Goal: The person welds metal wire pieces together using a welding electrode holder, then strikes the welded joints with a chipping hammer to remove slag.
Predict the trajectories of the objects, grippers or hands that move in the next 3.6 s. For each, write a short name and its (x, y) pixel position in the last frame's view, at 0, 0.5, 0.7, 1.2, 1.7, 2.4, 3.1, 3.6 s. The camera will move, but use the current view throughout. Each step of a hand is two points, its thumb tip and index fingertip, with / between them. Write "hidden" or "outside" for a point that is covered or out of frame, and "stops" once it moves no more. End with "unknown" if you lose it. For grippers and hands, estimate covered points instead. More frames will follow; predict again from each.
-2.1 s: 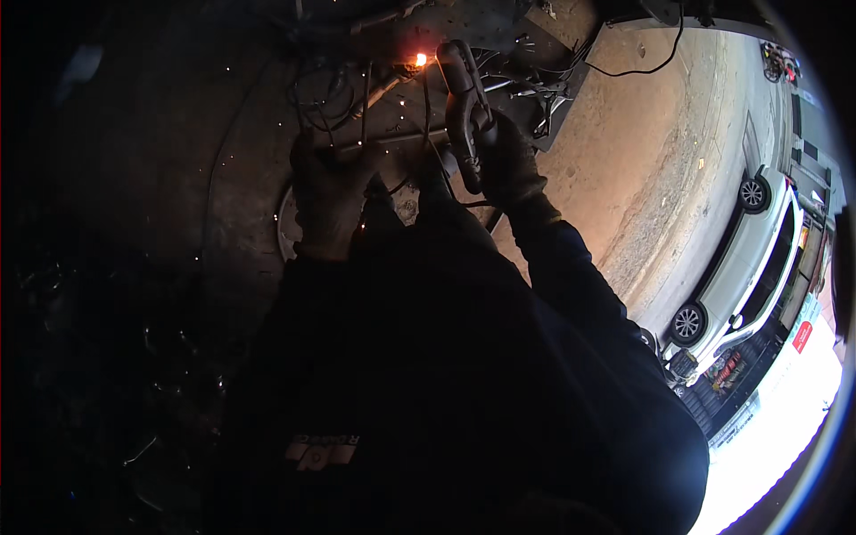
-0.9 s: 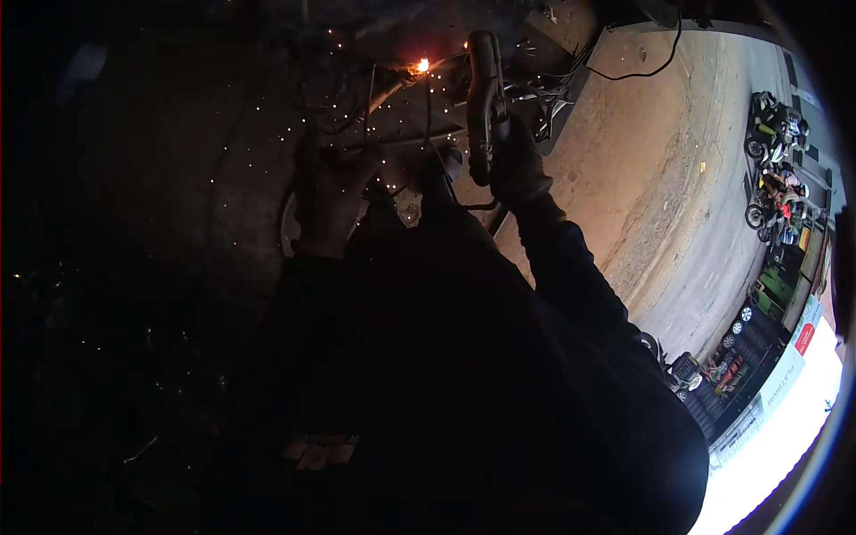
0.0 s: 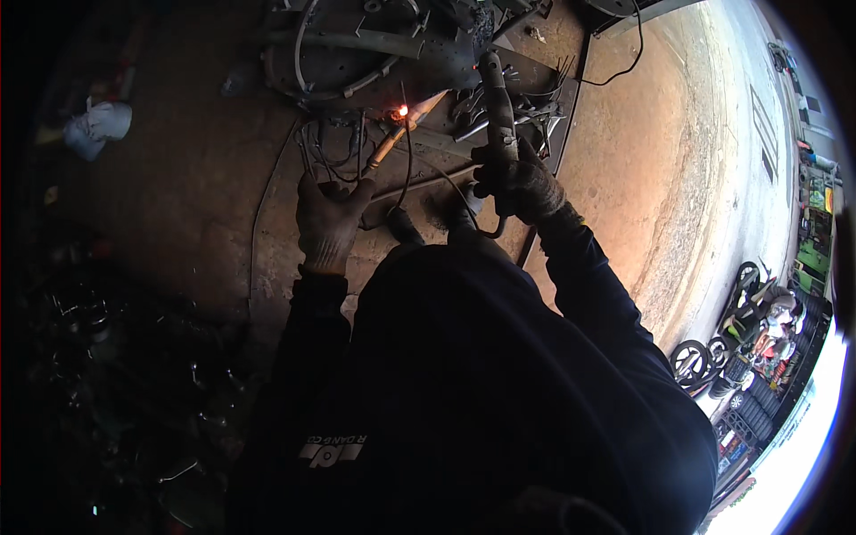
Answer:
welding electrode holder: (499, 114) (526, 96) (541, 99) (559, 106) (546, 104) (383, 104) (293, 127) (336, 112)
curved metal wire frame: (361, 154) (354, 146) (349, 126) (369, 16) (384, 8) (370, 9) stops
left hand: (371, 185)/(318, 175) (362, 181)/(293, 159) (342, 172)/(278, 136) (353, 85)/(281, 2) (378, 67)/outside (139, 180)/(164, 79) (107, 183)/(151, 86) (161, 180)/(169, 145)
right hand: (504, 169)/(492, 128) (516, 145)/(501, 117) (524, 145)/(510, 126) (542, 144)/(528, 127) (533, 163)/(529, 121) (438, 173)/(422, 77) (354, 194)/(328, 93) (371, 216)/(367, 88)

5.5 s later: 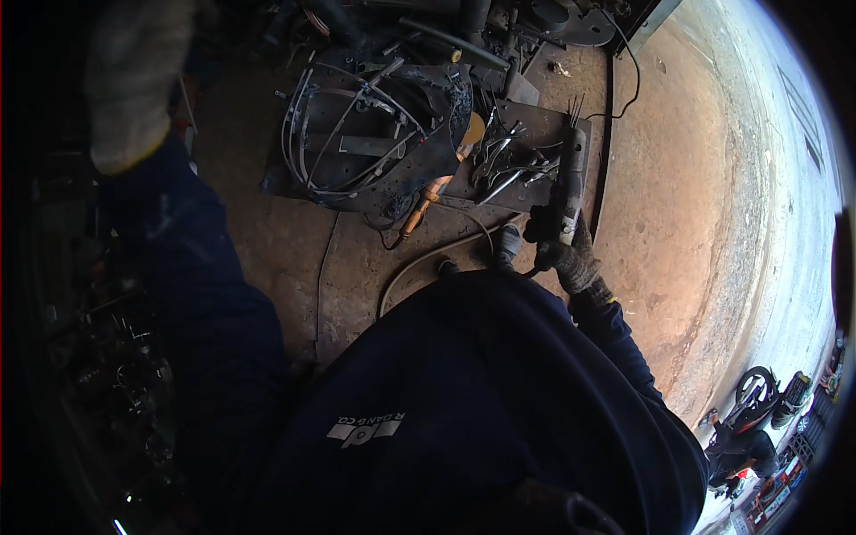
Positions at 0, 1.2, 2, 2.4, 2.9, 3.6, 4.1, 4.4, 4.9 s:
welding electrode holder: (571, 181) (468, 234) (733, 22) hidden hidden hidden hidden hidden hidden
curved metal wire frame: (354, 120) (354, 120) (354, 120) (351, 117) (358, 110) (351, 238) (386, 245) (401, 237) (410, 234)
right hand: (541, 247)/(553, 200) (467, 325)/(471, 244) (698, 48)/(668, 13) unknown

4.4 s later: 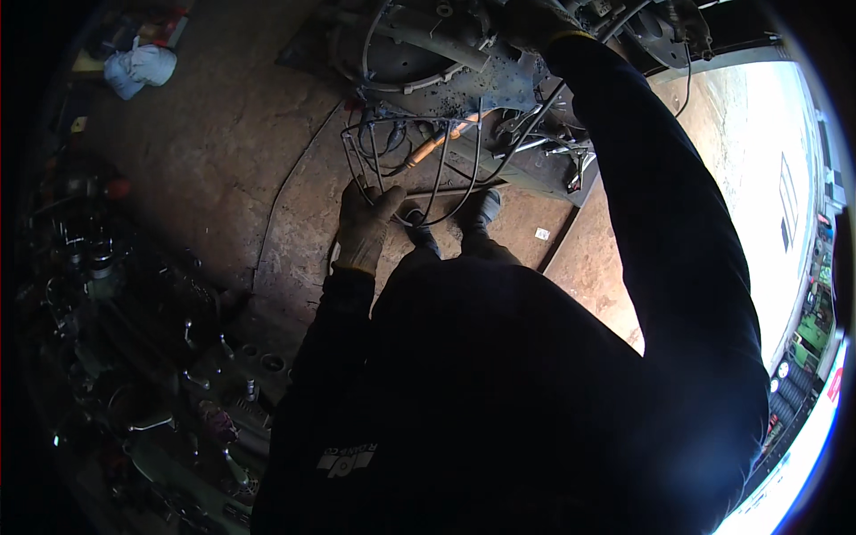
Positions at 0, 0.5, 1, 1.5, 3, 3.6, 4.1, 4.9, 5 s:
curved metal wire frame: (415, 163) (419, 163) (428, 166) (438, 169) (437, 173) (440, 172) (435, 170) (417, 155) (425, 155)
metal chipping hammer: hidden hidden (540, 117) (499, 139) (487, 141) (497, 147) (501, 128) (579, 162) (577, 164)
left hand: (397, 190)/(378, 187) (401, 182)/(391, 179) (403, 182)/(395, 179) (428, 195)/(414, 190) (427, 194)/(414, 199) (424, 213)/(421, 197) (423, 194)/(410, 197) (371, 188)/(347, 156) (379, 186)/(354, 152)
right hand: (484, 16)/(483, 5) (530, 26)/outside (517, 167)/(531, 150) (499, 181)/(501, 175) (485, 187)/(491, 171) (486, 184)/(493, 175) (490, 178)/(497, 166) (555, 194)/(543, 188) (552, 198)/(540, 191)

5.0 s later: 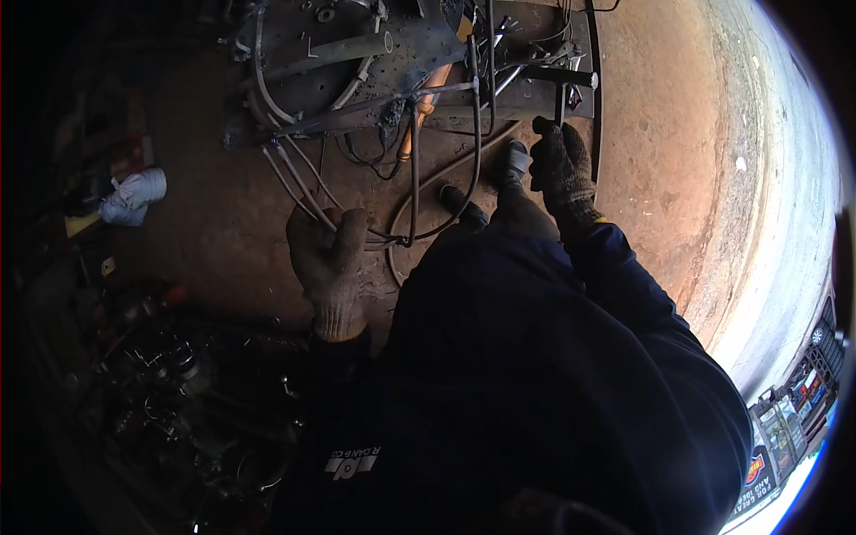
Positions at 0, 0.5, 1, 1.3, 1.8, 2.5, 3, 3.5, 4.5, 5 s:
curved metal wire frame: (385, 160) (383, 157) (386, 167) (398, 162) (391, 146) (358, 146) (355, 137) stops
metal chipping hammer: (560, 80) (563, 92) (555, 91) (552, 89) (563, 99) (478, 115) (416, 132) (402, 142) (407, 147) (427, 133)
left hand: (358, 213)/(325, 191) (355, 205)/(347, 201) (356, 204)/(352, 198) (376, 217)/(341, 200) (413, 205)/(335, 183) (398, 176)/(328, 166) (395, 176)/(321, 153) (398, 173)/(335, 150) (395, 171)/(335, 155) (394, 172)/(331, 167)
right hand: (551, 129)/(538, 125) (553, 133)/(540, 130) (544, 136)/(538, 132) (541, 135)/(537, 132) (549, 138)/(540, 138) (501, 158)/(500, 136) (477, 149)/(461, 119) (475, 148)/(450, 121) (481, 149)/(456, 119) (482, 157)/(466, 125)

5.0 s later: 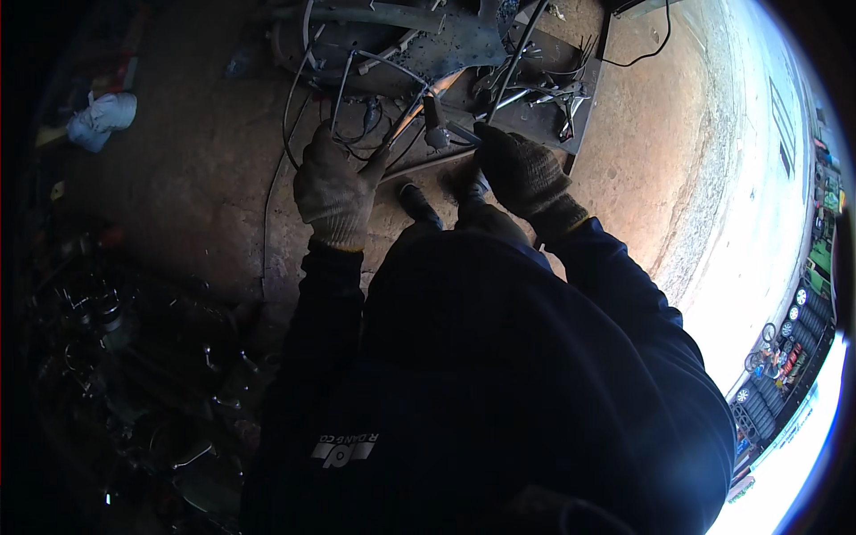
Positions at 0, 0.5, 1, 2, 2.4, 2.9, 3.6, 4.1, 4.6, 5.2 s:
curved metal wire frame: (361, 104) (365, 104) (364, 104) (399, 142) (393, 162) (404, 136) stops
metal chipping hammer: (436, 122) (426, 111) (426, 113) (479, 115) (495, 119) (465, 104) (440, 85) (488, 59) (451, 72) (472, 97)
left hand: (388, 151)/(327, 127) (391, 149)/(332, 127) (391, 148)/(333, 127) (417, 166)/(369, 164) (407, 200)/(358, 187) (433, 165)/(384, 162) (436, 164)/(391, 167) (438, 164)/(392, 165) (436, 167)/(391, 165) (436, 172)/(387, 172)
right hand: (482, 160)/(476, 125) (479, 146)/(470, 112) (480, 143)/(470, 111) (480, 167)/(482, 144) (486, 171)/(489, 151) (469, 161)/(468, 146) (457, 147)/(458, 137) (464, 142)/(458, 119) (459, 132)/(458, 129) (468, 152)/(473, 132)

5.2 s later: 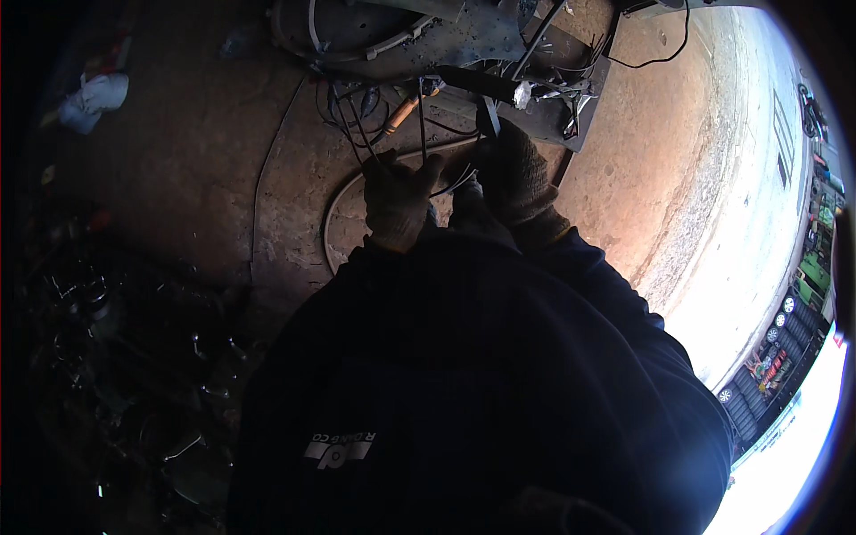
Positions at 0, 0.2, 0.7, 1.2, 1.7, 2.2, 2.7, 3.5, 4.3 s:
curved metal wire frame: (408, 130) (422, 134) (412, 131) (407, 129) (406, 129) (407, 128) (407, 124) (404, 126) (372, 141)
metal chipping hammer: (484, 88) (482, 97) (480, 103) (476, 101) (456, 84) (459, 84) (522, 61) (460, 75) (433, 44)
left hand: (440, 163)/(387, 160) (447, 169)/(394, 160) (435, 165)/(373, 148) (439, 164)/(367, 150) (445, 164)/(371, 152) (446, 166)/(374, 152) (442, 162)/(370, 148) (432, 163)/(359, 145) (365, 215)/(289, 166)
right hand: (476, 145)/(483, 125) (476, 154)/(482, 132) (476, 165)/(485, 143) (474, 154)/(482, 132) (469, 140)/(474, 123) (471, 137)/(479, 127) (497, 126)/(485, 119) (467, 135)/(466, 125) (490, 15)/(501, 3)

